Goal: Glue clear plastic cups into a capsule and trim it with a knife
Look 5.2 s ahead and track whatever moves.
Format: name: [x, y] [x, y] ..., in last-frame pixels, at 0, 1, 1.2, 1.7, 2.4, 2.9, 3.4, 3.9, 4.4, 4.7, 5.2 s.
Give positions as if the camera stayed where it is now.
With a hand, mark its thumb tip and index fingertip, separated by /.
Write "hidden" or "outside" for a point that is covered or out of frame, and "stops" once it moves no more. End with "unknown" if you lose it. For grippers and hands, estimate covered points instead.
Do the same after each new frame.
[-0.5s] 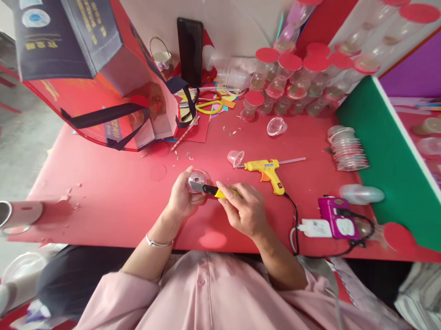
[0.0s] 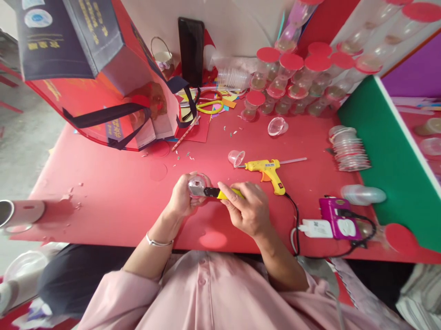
clear plastic cup: [198, 185] [198, 181] [198, 181] [189, 182] [193, 179] [194, 184] [191, 183] [193, 185] [191, 189] [186, 189] [190, 196]
yellow and black utility knife: [220, 193] [217, 192] [218, 192] [251, 172] [214, 192] [214, 196] [214, 199] [217, 201] [220, 202] [242, 181] [232, 187]
left hand: [199, 171]/[208, 189] [195, 168]/[205, 179] [193, 166]/[202, 180] [189, 170]/[200, 178] [177, 165]/[197, 169] [174, 169]/[194, 178] [176, 170]/[195, 178] [176, 171]/[193, 178] [181, 175]/[193, 188] [173, 176]/[187, 184] [185, 186]/[189, 186]
right hand: [224, 199]/[217, 183] [222, 199]/[216, 181] [222, 198]/[216, 181] [247, 181]/[248, 163] [217, 199]/[214, 182] [218, 200]/[216, 184] [220, 204]/[216, 188] [221, 206]/[216, 189] [224, 205]/[220, 188] [246, 187]/[248, 170] [233, 194]/[234, 179]

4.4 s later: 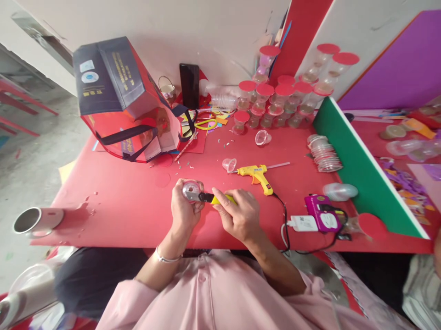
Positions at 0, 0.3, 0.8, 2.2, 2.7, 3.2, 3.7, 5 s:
clear plastic cup: [192, 191] [187, 192] [191, 200] [197, 200] stops
yellow and black utility knife: [215, 199] [232, 181] [226, 187] [230, 185] [231, 192] [228, 193] [228, 197] [223, 200]
left hand: [183, 178]/[193, 189] [177, 179]/[188, 187] [186, 189]/[190, 190] [209, 175]/[208, 172] [219, 173]/[214, 173] [205, 163]/[211, 166] [221, 174]/[215, 174] [218, 166]/[213, 177]
right hand: [219, 201]/[215, 187] [237, 187]/[237, 172] [227, 193]/[227, 181] [229, 191]/[231, 179] [239, 184]/[225, 199] [235, 184]/[223, 196] [233, 185]/[222, 198] [230, 190]/[215, 200]

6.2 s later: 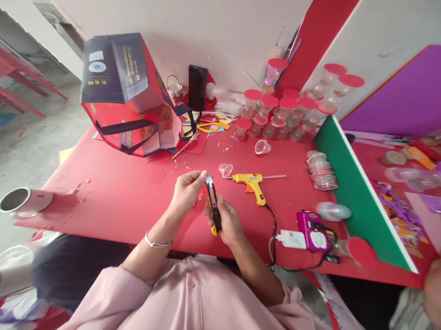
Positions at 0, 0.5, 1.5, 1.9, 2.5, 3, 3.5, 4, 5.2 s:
yellow and black utility knife: [214, 205] [217, 204] [215, 213] [216, 212] [213, 215] [213, 215] stops
left hand: [207, 171]/[209, 179] [196, 169]/[198, 180] [208, 175]/[206, 182] [214, 184]/[214, 179] [222, 185]/[220, 193] [222, 186]/[219, 192] [221, 185]/[218, 194] [222, 187]/[215, 194] [217, 183]/[214, 194]
right hand: [220, 195]/[207, 202] [222, 195]/[212, 201] [216, 194]/[209, 198] [216, 194]/[209, 198] [216, 198]/[211, 195] [216, 198]/[210, 197] [216, 199]/[210, 195] [216, 199]/[209, 195] [212, 200]/[208, 202]

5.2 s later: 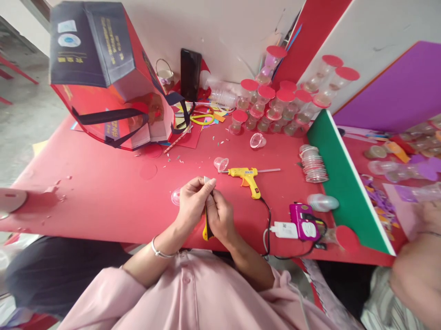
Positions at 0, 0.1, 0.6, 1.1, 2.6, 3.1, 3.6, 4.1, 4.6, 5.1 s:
left hand: [213, 178]/[210, 189] [214, 179]/[211, 189] [214, 181]/[213, 187] [211, 179]/[209, 189] [198, 190]/[199, 191] [197, 187]/[199, 192] [199, 190]/[198, 191] [203, 184]/[199, 191] [189, 166]/[183, 168] [212, 191]/[201, 187]
right hand: [208, 195]/[203, 197] [208, 195]/[203, 196] [210, 194]/[203, 190] [208, 195]/[202, 196] [201, 200]/[198, 209] [200, 200]/[197, 208] [200, 198]/[198, 206] [200, 198]/[198, 206] [202, 197]/[199, 203] [203, 197]/[200, 203]

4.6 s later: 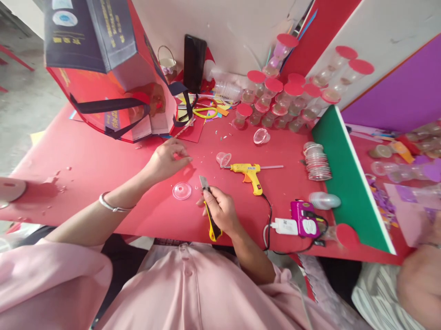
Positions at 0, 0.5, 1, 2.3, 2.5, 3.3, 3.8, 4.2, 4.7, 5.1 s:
clear plastic cup: [182, 191] [182, 191] [182, 191] [233, 199] [230, 199] [220, 198] [203, 190] [189, 174] [187, 168] [167, 150]
yellow and black utility knife: [210, 211] [210, 213] [213, 208] [247, 209] [245, 210] [235, 212] [221, 203] [208, 190] [208, 185] [204, 192]
left hand: [191, 160]/[185, 162] [214, 186]/[203, 181] [184, 148]/[178, 163] [211, 228]/[222, 202] [205, 215]/[218, 184] [200, 188]/[207, 162] [175, 145]/[179, 137] [185, 153]/[184, 157] [199, 167]/[197, 167] [170, 142]/[171, 144]
right hand: [204, 192]/[201, 198] [205, 192]/[202, 197] [210, 189]/[204, 190] [230, 198]/[237, 186] unknown

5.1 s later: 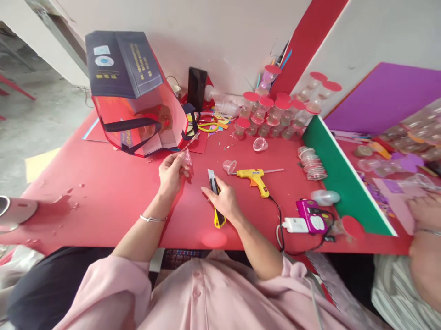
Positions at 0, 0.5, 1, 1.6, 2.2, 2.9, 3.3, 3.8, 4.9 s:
clear plastic cup: [185, 159] [187, 158] [192, 163] [203, 174] [209, 182] [209, 181] [209, 182] [205, 180] [207, 173]
left hand: [184, 153]/[183, 156] [183, 154]/[185, 152] [185, 157]/[190, 156] [195, 167]/[202, 171] [213, 179]/[210, 180] [211, 182]/[213, 178] [210, 184]/[213, 176] [207, 178]/[211, 182] [212, 183]/[209, 168]
right hand: [202, 188]/[207, 183] [210, 200]/[219, 182] [217, 203]/[219, 191] [206, 174]/[210, 164] [216, 176]/[213, 176] [217, 176]/[213, 173] [216, 176]/[215, 168] [216, 177]/[211, 170] [218, 177]/[212, 177]

